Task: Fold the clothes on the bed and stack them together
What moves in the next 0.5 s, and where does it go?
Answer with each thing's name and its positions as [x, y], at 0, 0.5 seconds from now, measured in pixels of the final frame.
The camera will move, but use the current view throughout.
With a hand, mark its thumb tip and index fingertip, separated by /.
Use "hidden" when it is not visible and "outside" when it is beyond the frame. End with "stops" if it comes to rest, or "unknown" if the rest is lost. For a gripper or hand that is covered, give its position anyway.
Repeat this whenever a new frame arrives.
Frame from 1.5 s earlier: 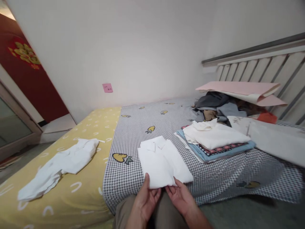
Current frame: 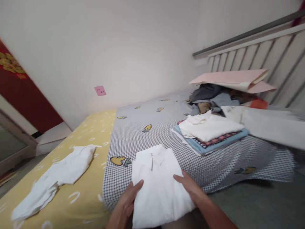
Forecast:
folded white collared shirt: [158, 187] [166, 156]
left hand: [144, 180]/[144, 177] [155, 151]/[150, 146]
right hand: [171, 175]/[167, 170] [185, 140]/[179, 137]

